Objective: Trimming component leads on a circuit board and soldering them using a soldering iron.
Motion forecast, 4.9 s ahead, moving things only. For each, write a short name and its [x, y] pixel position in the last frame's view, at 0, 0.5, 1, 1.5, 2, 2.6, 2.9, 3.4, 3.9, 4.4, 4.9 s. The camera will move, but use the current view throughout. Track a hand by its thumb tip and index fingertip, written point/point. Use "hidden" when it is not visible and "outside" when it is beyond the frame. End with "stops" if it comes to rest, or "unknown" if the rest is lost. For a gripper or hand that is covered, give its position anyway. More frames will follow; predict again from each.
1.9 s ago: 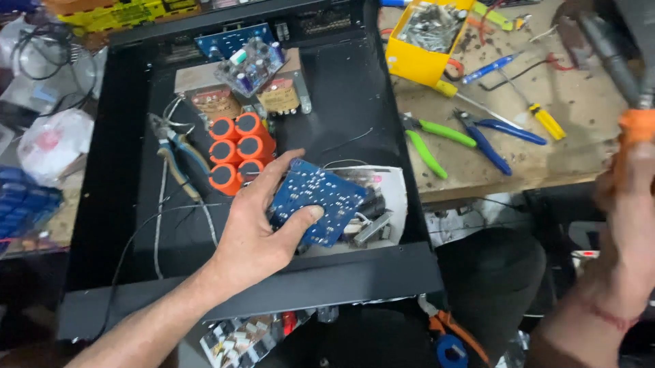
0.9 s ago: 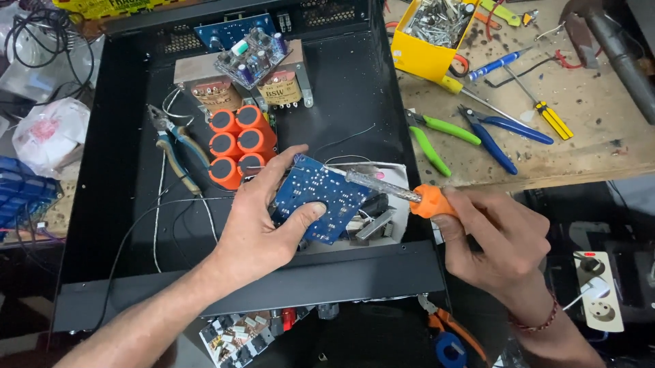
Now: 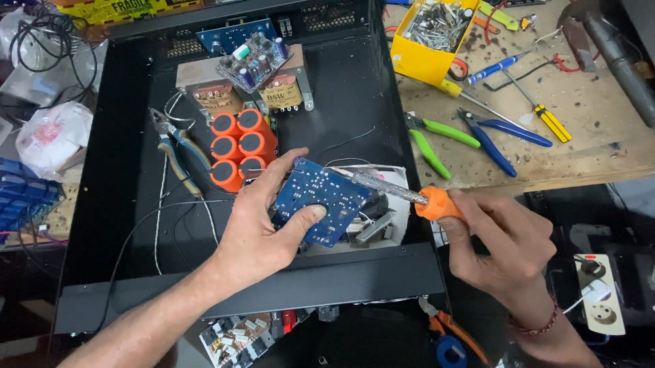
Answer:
blue circuit board: [321, 201] [322, 204] [321, 201] [322, 206] [325, 207] [325, 207] [332, 197] [402, 180] [421, 184] stops
orange-handled soldering iron: [433, 203] [425, 205] [521, 150] [420, 208] [416, 203] [414, 203] [437, 197] [531, 207] [544, 214] [537, 212] [538, 208]
left hand: [319, 208]/[307, 153] [320, 210]/[310, 155] [320, 208]/[308, 155] [321, 211]/[311, 159] [325, 214]/[316, 161] [325, 215]/[315, 161] [332, 205]/[326, 137] [414, 185]/[424, 129] [431, 186]/[432, 164] [428, 185]/[430, 156] [429, 183]/[432, 154]
right hand: [446, 213]/[453, 194] [439, 214]/[446, 193] [525, 171]/[516, 186] [433, 216]/[440, 194] [427, 214]/[436, 191] [425, 216]/[433, 192] [449, 211]/[457, 191] [539, 219]/[559, 201] [551, 226]/[568, 211] [544, 224]/[560, 209] [544, 220]/[562, 204]

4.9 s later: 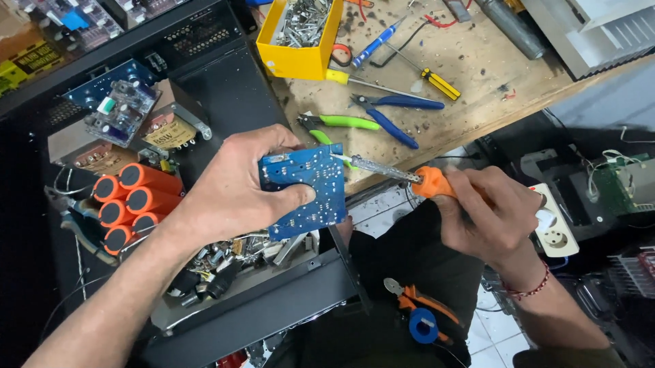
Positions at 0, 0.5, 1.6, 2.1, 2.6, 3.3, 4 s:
blue circuit board: [304, 191] [304, 190] [308, 192] [310, 191] [313, 192] [316, 189] [329, 187]
orange-handled soldering iron: [428, 182] [428, 181] [409, 194] [410, 192] [432, 177] [421, 186] [418, 190]
left hand: [310, 194]/[312, 160] [309, 193]/[313, 159] [313, 190]/[303, 172] [316, 188]/[302, 170] [318, 188]/[306, 169] [316, 198]/[321, 166] [324, 189]/[308, 191]
right hand: [435, 192]/[446, 172] [437, 191]/[449, 171] [414, 207]/[426, 193] [421, 200]/[431, 190] [441, 194]/[449, 181] [432, 195]/[442, 181] [426, 202]/[437, 180]

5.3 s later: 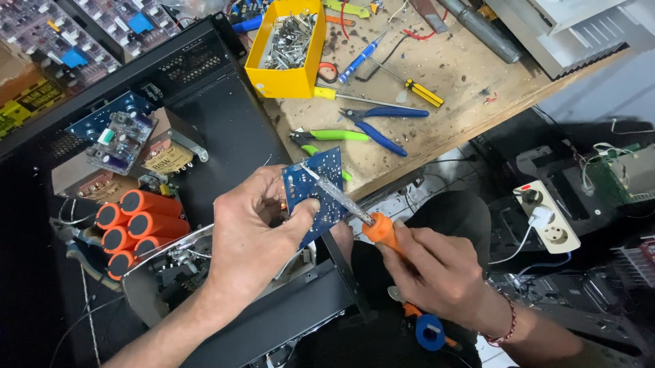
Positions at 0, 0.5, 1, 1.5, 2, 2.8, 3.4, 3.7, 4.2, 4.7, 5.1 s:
blue circuit board: [314, 194] [314, 194] [312, 195] [309, 193] [306, 191] [304, 189] [310, 190] [311, 189] [302, 164] [296, 159] [295, 160]
orange-handled soldering iron: [378, 227] [377, 227] [390, 214] [376, 219] [385, 194] [382, 196] [393, 196] [393, 196] [452, 165] [439, 169] [434, 172]
left hand: [311, 203]/[307, 184] [312, 202]/[308, 184] [310, 198]/[304, 186] [306, 196]/[298, 194] [305, 195]/[302, 179] [303, 194]/[296, 174] [309, 197]/[302, 174] [311, 195]/[302, 173] [291, 181]/[289, 147] [283, 177]/[284, 143] [283, 174]/[282, 138]
right hand: [382, 252]/[392, 232] [382, 248]/[393, 232] [394, 232]/[406, 221] [382, 235]/[391, 222] [393, 204]/[402, 195] [390, 206]/[399, 190] [400, 205]/[411, 193] [403, 206]/[413, 196] [450, 180]/[461, 174] [435, 185]/[446, 176] [433, 187]/[442, 182]

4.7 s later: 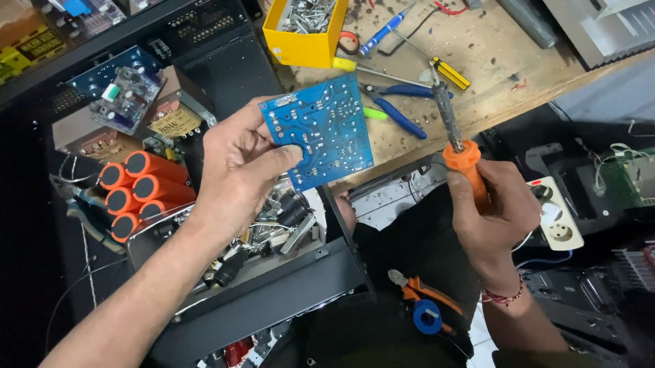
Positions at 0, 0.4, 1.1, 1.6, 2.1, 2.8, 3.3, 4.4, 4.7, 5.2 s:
blue circuit board: [317, 131] [316, 132] [308, 116] [296, 99] [311, 112] [321, 134] [324, 140] [333, 151] [334, 155] [339, 155]
orange-handled soldering iron: [462, 155] [456, 158] [433, 183] [408, 200] [460, 166] [430, 155] [430, 159] [456, 164] [459, 158] [471, 152]
left hand: [302, 149]/[305, 112] [303, 146]/[304, 107] [291, 137]/[291, 97] [285, 133]/[271, 85] [298, 137]/[289, 139] [298, 144]/[309, 135] [296, 141]/[311, 141] [294, 155]/[317, 133] [300, 158]/[319, 133] [305, 167]/[319, 136]
right hand: [456, 172]/[468, 163] [453, 173]/[463, 168] [433, 195]/[448, 183] [413, 215]/[425, 197] [413, 182]/[425, 164] [367, 162]/[365, 147] [369, 164]/[367, 150] [387, 169]/[384, 156] [390, 170]/[388, 158] [396, 167]/[395, 157]

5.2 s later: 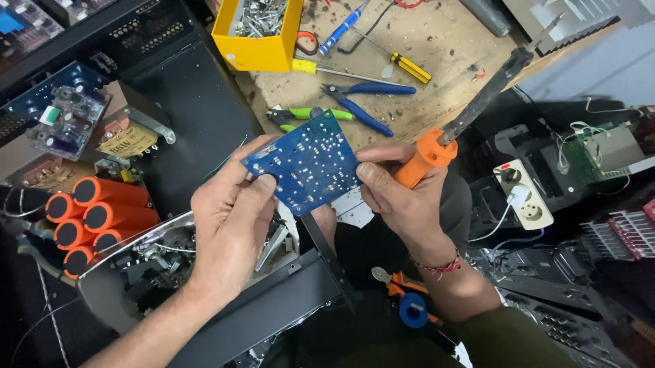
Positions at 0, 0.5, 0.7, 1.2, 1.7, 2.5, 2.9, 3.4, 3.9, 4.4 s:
blue circuit board: [303, 164] [319, 178] [322, 194] [309, 178] [303, 173] [303, 172] [300, 171] [300, 171] [323, 184] [323, 187]
orange-handled soldering iron: [436, 148] [459, 138] [450, 125] [410, 120] [403, 181] [396, 180] [396, 178] [393, 178] [402, 175] [397, 169]
left hand: [268, 180]/[280, 145] [306, 203]/[304, 153] [319, 204]/[318, 168] [302, 187]/[299, 166] [298, 184]/[292, 163] [296, 185]/[291, 166] [296, 184]/[290, 161] [297, 186]/[292, 169] [341, 220]/[301, 218] [338, 219]/[311, 193]
right hand: [364, 170]/[362, 159] [371, 162]/[372, 154] [364, 162]/[365, 157] [391, 157]/[397, 138] [415, 195]/[418, 163] [406, 193]/[410, 160] [404, 190]/[413, 165] [403, 192]/[407, 166] [411, 165]/[414, 156] [405, 160]/[409, 151]

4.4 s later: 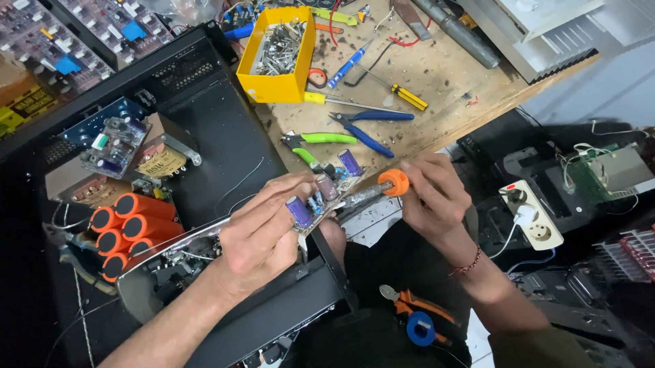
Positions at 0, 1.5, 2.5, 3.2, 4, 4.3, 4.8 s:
blue circuit board: [323, 194] [328, 198] [312, 184] [309, 178] stops
orange-handled soldering iron: [393, 183] [489, 137] [395, 196] [386, 196] [379, 197] [391, 193] [380, 200]
left hand: [336, 221]/[314, 200] [301, 200]/[319, 192] [302, 194]/[298, 183] [302, 192]/[296, 171] [301, 191]/[296, 174] [297, 188]/[291, 169] [300, 189]/[296, 176]
right hand: [400, 175]/[403, 166] [452, 148]/[439, 145] [404, 208]/[409, 181] [396, 210]/[400, 182] [389, 214]/[392, 189] [400, 207]/[404, 183] [390, 213]/[392, 187]

